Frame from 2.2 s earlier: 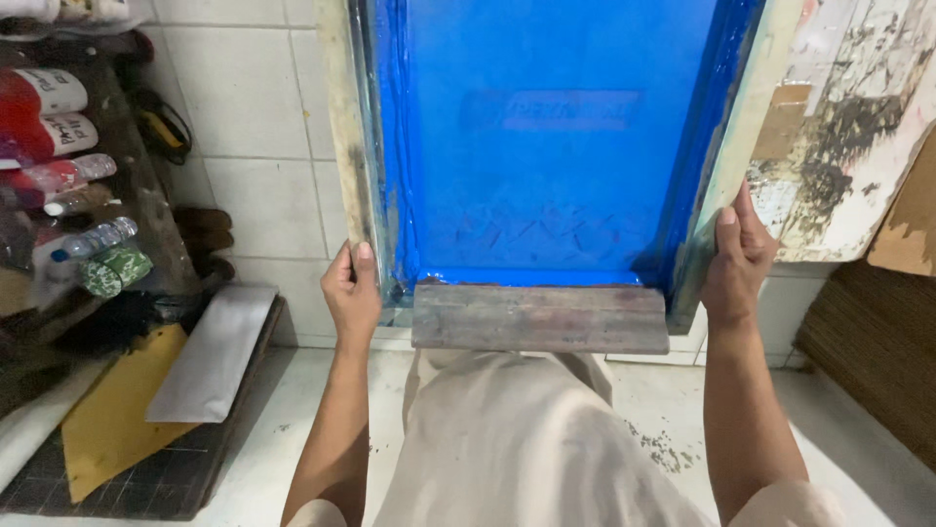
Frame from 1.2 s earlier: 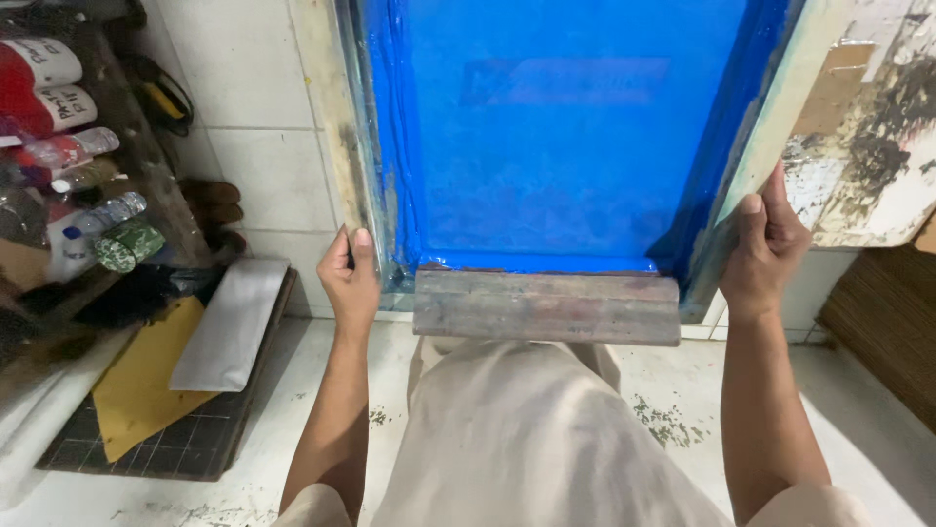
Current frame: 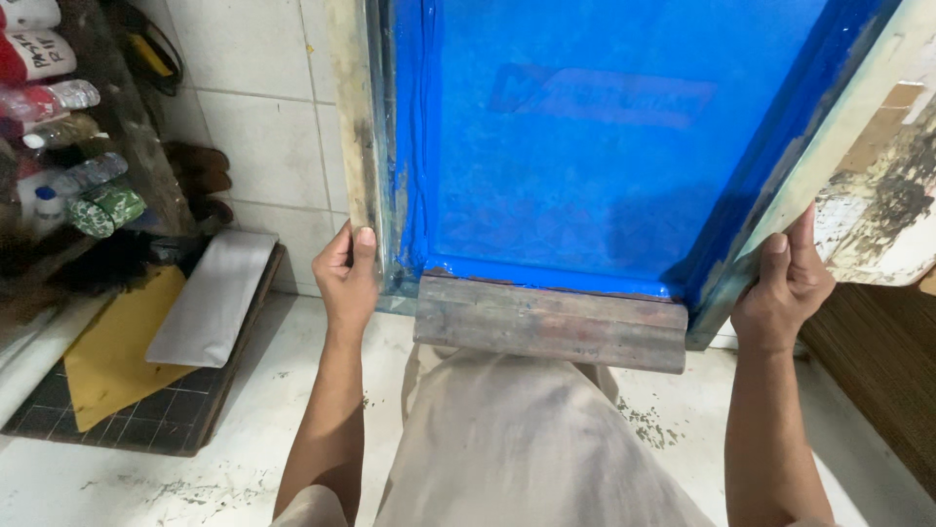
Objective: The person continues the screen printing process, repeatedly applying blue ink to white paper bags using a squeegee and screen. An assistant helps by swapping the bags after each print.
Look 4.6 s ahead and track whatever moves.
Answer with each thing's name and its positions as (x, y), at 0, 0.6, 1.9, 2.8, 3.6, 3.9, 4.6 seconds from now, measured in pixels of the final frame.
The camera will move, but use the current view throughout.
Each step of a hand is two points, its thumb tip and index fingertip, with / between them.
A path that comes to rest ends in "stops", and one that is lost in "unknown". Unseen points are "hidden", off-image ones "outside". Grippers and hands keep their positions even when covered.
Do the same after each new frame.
wooden screen printing frame with blue mesh: (600, 95) (596, 95) (599, 102) (593, 74) (607, 51) (607, 55) (601, 56)
left hand: (367, 238)/(375, 260) (370, 242)/(373, 265) (370, 241)/(378, 260) (369, 242)/(385, 248) (364, 242)/(366, 275) (363, 243)/(368, 273) (363, 246)/(362, 227)
right hand: (781, 248)/(819, 220) (780, 248)/(816, 221) (784, 251)/(816, 218) (780, 251)/(812, 220) (780, 246)/(812, 214) (771, 251)/(799, 222) (775, 248)/(795, 220)

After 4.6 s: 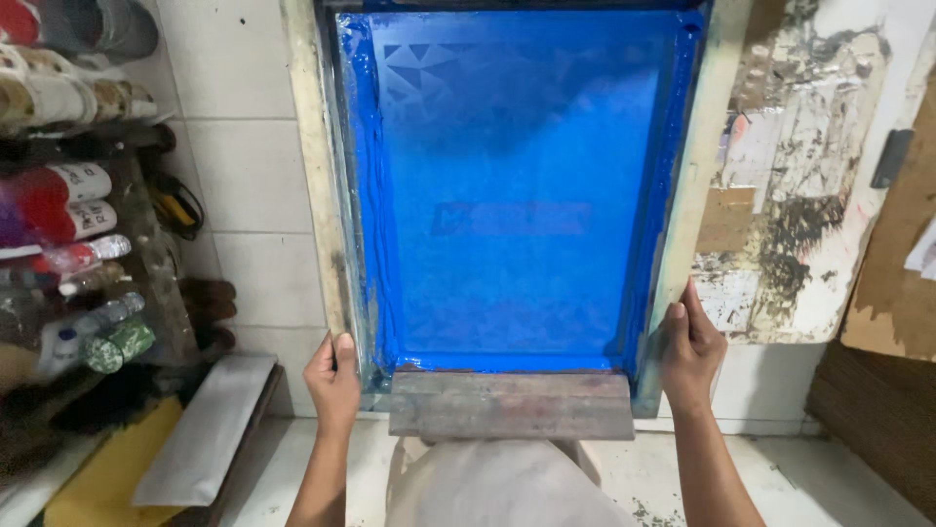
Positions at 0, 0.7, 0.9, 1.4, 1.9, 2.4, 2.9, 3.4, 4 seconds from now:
wooden screen printing frame with blue mesh: (515, 187) (492, 274) (495, 275) (506, 227) (511, 206) (511, 205) (507, 214) (498, 273) (508, 238)
wooden squeegee: (510, 405) (523, 375) (529, 377) (532, 335) (545, 12) (535, 73) (536, 179) (525, 380) (512, 422)
left hand: (345, 349)/(344, 334) (414, 445)/(327, 367) (417, 439)/(336, 359) (420, 431)/(344, 350) (426, 419)/(343, 346) (424, 419)/(340, 346) (420, 420)/(338, 348) (417, 436)/(337, 357) (346, 339)/(353, 330)
right hand: (681, 315)/(692, 291) (506, 395)/(511, 386) (518, 389)/(522, 382) (528, 346)/(526, 344) (530, 12)/outside (546, 91)/(523, 84) (554, 193)/(531, 194) (519, 391)/(507, 380) (667, 338)/(704, 297)

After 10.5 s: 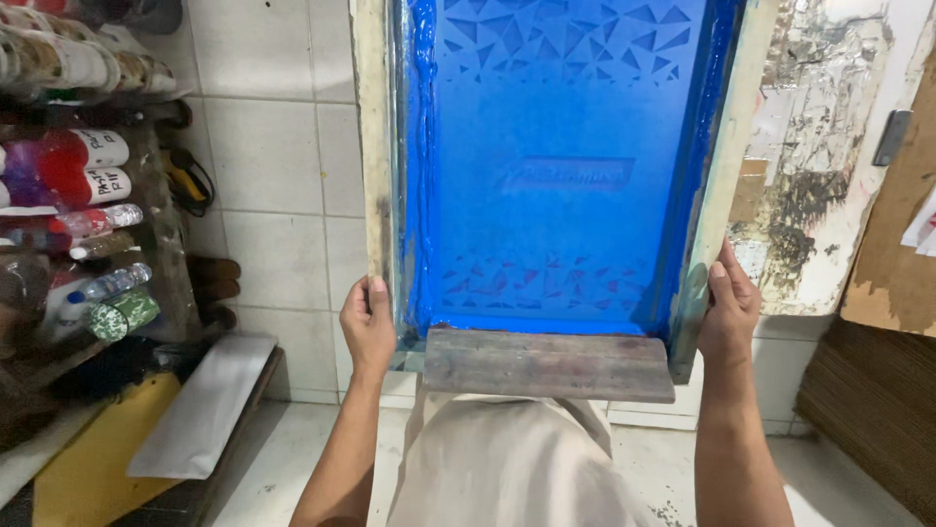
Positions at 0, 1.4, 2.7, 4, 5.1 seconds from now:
wooden screen printing frame with blue mesh: (559, 158) (552, 168) (549, 179) (548, 194) (550, 170)
wooden squeegee: (548, 365) (544, 354) (537, 344) stops

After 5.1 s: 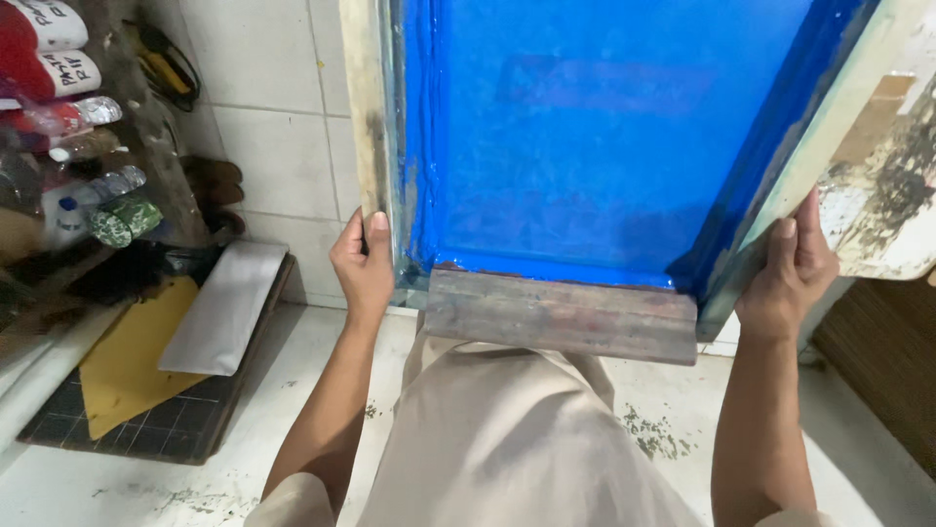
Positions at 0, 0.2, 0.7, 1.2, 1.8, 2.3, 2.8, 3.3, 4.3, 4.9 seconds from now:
wooden screen printing frame with blue mesh: (603, 88) (606, 77) (601, 68) (596, 66) (600, 66) (608, 55) (598, 82) (577, 160) (592, 82) (595, 66)
wooden squeegee: (562, 316) (557, 315) (557, 314) (556, 311) (552, 308) (558, 315) (569, 317) (589, 282) outside outside
left hand: (378, 223)/(390, 232) (377, 225)/(389, 243) (373, 227)/(386, 248) (375, 222)/(388, 237) (373, 223)/(387, 227) (378, 228)/(375, 245) (380, 258)/(358, 205) (453, 338)/(363, 243) (458, 323)/(367, 237) (457, 318)/(365, 233)
right hand: (791, 233)/(821, 200) (787, 236)/(817, 205) (785, 231)/(810, 194) (784, 231)/(810, 196) (783, 234)/(818, 204) (781, 237)/(811, 209) (545, 353)/(532, 328) (570, 296)/(581, 287) outside outside

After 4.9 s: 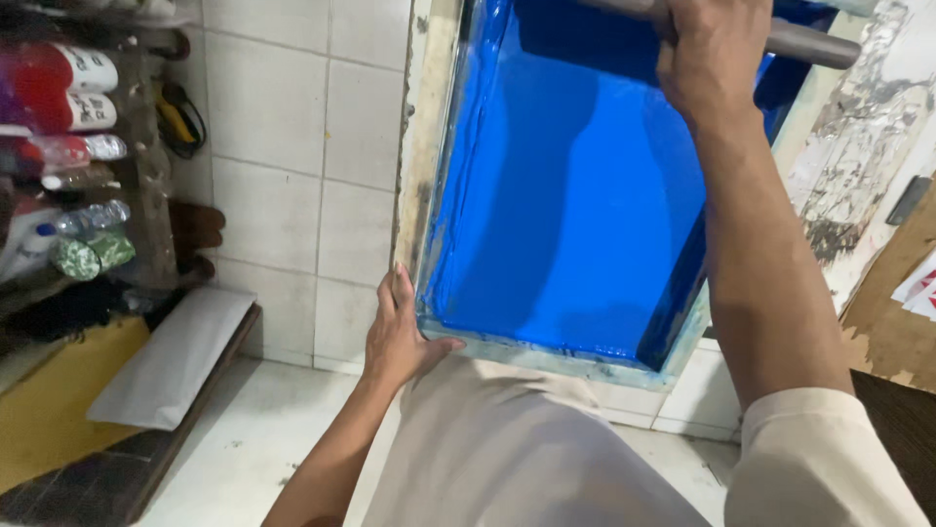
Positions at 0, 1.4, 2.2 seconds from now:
wooden screen printing frame with blue mesh: (592, 164) (595, 216) (640, 204)
wooden squeegee: (695, 21) (557, 368) (604, 423)
left hand: (469, 350)/(397, 270) (430, 335)/(390, 264) (420, 345)/(416, 343)
right hand: (687, 38)/(687, 36) (537, 404)/(549, 376) (777, 307)/(751, 258)

